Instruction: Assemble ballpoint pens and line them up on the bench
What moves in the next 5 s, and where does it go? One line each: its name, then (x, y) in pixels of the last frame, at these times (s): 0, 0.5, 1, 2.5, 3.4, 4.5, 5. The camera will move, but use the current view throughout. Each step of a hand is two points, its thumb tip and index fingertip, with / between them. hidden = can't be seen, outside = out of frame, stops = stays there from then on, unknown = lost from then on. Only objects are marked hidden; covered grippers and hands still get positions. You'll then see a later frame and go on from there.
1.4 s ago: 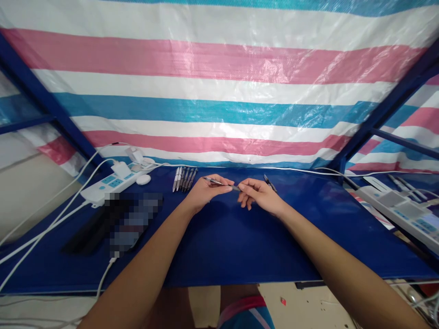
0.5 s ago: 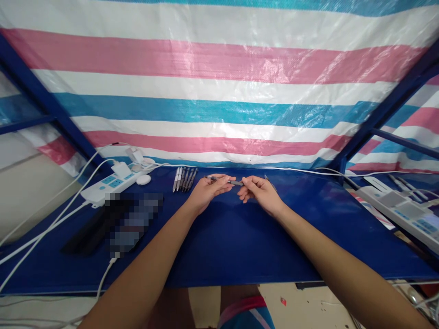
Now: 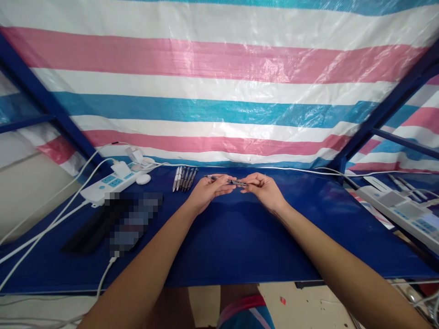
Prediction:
black pen grip with refill: (239, 184) (240, 187) (241, 185) (238, 173) (240, 173) (242, 184) (242, 184)
gray pen barrel: (218, 180) (219, 182) (218, 181) (205, 181) (207, 190) stops
left hand: (229, 178)/(233, 178) (232, 182)/(234, 182) (232, 182)/(234, 180) (210, 170)/(209, 159) (204, 185)/(209, 177) (202, 174)/(204, 172) (203, 174)/(204, 173)
right hand: (243, 185)/(244, 182) (241, 182)/(240, 190) (239, 190)/(241, 183) (247, 179)/(245, 176) (246, 180)/(242, 175) (242, 190)/(242, 166) (242, 191)/(245, 163)

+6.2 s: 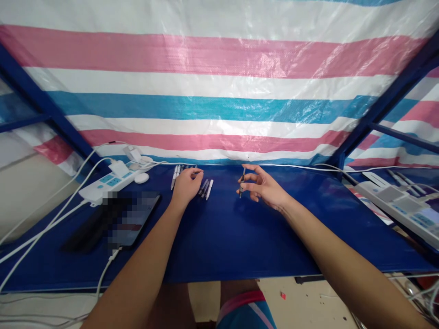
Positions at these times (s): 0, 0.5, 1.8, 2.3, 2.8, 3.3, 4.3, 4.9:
black pen grip with refill: (242, 183) (242, 181) (282, 171) (271, 179) (270, 180) (268, 180) (268, 178) hidden
black pen grip with refill: hidden hidden hidden (198, 172) (208, 164) (213, 157) (223, 174) (237, 182)
gray pen barrel: hidden hidden hidden (193, 178) (203, 172) (205, 171) (213, 185) (222, 186)
left hand: (202, 173)/(203, 172) (202, 174)/(203, 173) (193, 176)/(197, 173) (198, 179)/(196, 175) (204, 172)/(198, 169) (205, 167)/(206, 163) (223, 176)/(225, 172) (230, 191)/(230, 185)
right hand: (243, 187)/(243, 167) (243, 186)/(242, 162) (279, 175)/(279, 161) (269, 178)/(271, 173) (271, 176)/(277, 170) (269, 175)/(271, 171) (240, 181)/(235, 181) (243, 179)/(245, 181)

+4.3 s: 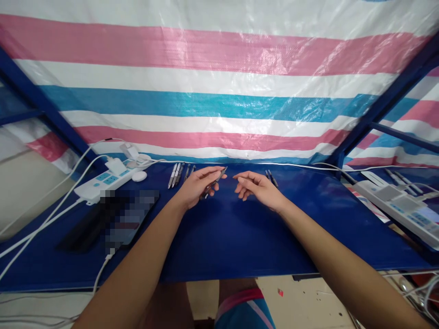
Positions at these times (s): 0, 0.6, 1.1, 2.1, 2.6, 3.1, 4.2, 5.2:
black pen grip with refill: (222, 173) (237, 181) (239, 179) (238, 179) (238, 179) (238, 178) (241, 177) (243, 181)
gray pen barrel: (212, 184) (221, 184) (219, 180) (218, 178) (218, 176) (219, 173) (216, 167) (201, 184)
left hand: (222, 174)/(224, 170) (229, 189)/(229, 184) (229, 182)/(230, 179) (228, 183)/(226, 176) (228, 181)/(226, 176) (226, 178)/(225, 174) (219, 171)/(216, 170) (202, 181)/(203, 175)
right hand: (239, 180)/(234, 180) (243, 178)/(244, 180) (240, 181)/(242, 181) (239, 183)/(241, 180) (241, 176)/(240, 181) (241, 178)/(240, 180) (241, 186)/(239, 180) (240, 186)/(241, 184)

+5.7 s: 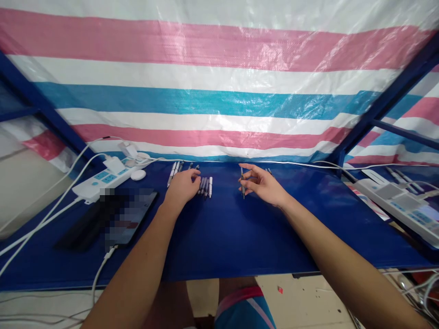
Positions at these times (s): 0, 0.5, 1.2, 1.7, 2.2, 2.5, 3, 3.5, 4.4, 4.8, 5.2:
black pen grip with refill: (243, 184) (241, 178) (244, 175) (265, 169) (265, 174) (265, 177) (265, 181) hidden hidden hidden hidden
black pen grip with refill: hidden hidden hidden hidden (195, 170) (195, 170) (200, 170) (213, 157) (220, 169) (205, 158) (228, 177)
gray pen barrel: hidden hidden hidden hidden (190, 175) (190, 175) (193, 176) (205, 170) (201, 161) (205, 178) (216, 181)
left hand: (200, 178)/(202, 174) (202, 173)/(203, 171) (214, 176)/(216, 175) (209, 174)/(211, 174) (190, 171)/(189, 168) (189, 173)/(187, 171) (194, 178)/(194, 176) (207, 165)/(206, 161) (206, 164)/(195, 151) (208, 163)/(208, 156) (221, 182)/(230, 176)
right hand: (241, 184)/(239, 166) (243, 179)/(241, 160) (246, 177)/(244, 158) (260, 164)/(262, 150) (253, 179)/(252, 164) (261, 173)/(261, 163) (265, 164)/(266, 160) (249, 172)/(248, 169) (243, 172)/(241, 166) (240, 175)/(238, 169) (238, 178)/(234, 174)

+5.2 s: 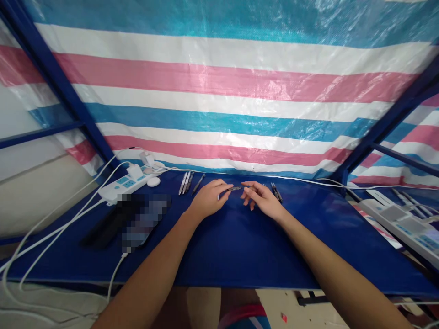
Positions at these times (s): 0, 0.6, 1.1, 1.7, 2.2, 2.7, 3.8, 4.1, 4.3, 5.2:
black pen grip with refill: (237, 188) (243, 196) (243, 196) (243, 196) (246, 195) (253, 186) (251, 193) (249, 193) (248, 196) (244, 185)
gray pen barrel: (225, 192) (228, 197) (230, 198) (230, 196) (230, 196) (216, 179) (231, 185) (225, 191) (225, 195) (221, 184)
left hand: (230, 193)/(238, 187) (238, 200)/(235, 202) (238, 201)/(237, 200) (238, 201)/(237, 199) (238, 198)/(238, 197) (222, 179)/(223, 176) (232, 189)/(232, 183) (237, 193)/(238, 191) (238, 195)/(240, 194) (232, 184)/(231, 179)
right hand: (245, 190)/(242, 186) (240, 198)/(243, 197) (240, 199)/(240, 197) (242, 194)/(242, 198) (242, 197)/(240, 195) (251, 188)/(246, 184) (246, 192)/(244, 184) (243, 198)/(242, 186) (242, 201)/(240, 188) (249, 190)/(248, 185)

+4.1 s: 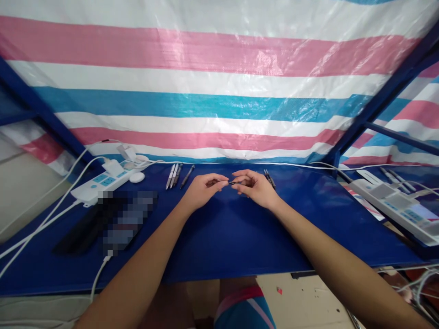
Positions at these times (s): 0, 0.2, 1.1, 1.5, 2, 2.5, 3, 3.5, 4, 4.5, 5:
black pen grip with refill: (239, 183) (238, 186) (233, 175) (234, 175) (235, 177) (230, 187) (248, 180) (248, 181) (254, 180) (261, 178) (261, 178)
gray pen barrel: (215, 182) (216, 186) (210, 176) (211, 178) (211, 179) (211, 174) (211, 176) (211, 176) (211, 177) (196, 187) (196, 187)
left hand: (227, 184)/(229, 181) (228, 186)/(231, 185) (221, 174)/(221, 170) (223, 177)/(225, 176) (224, 179)/(226, 177) (224, 176)/(224, 179) (222, 175)/(223, 177) (220, 174)/(222, 177) (220, 174)/(222, 177) (198, 168)/(200, 167) (188, 178)/(186, 172)
right hand: (234, 188)/(232, 176) (233, 191)/(230, 178) (240, 179)/(239, 174) (243, 175)/(241, 173) (243, 174)/(239, 174) (231, 194)/(229, 182) (247, 190)/(245, 169) (254, 185)/(258, 174) (256, 182)/(257, 175) (236, 199)/(239, 201) (237, 199)/(239, 201)

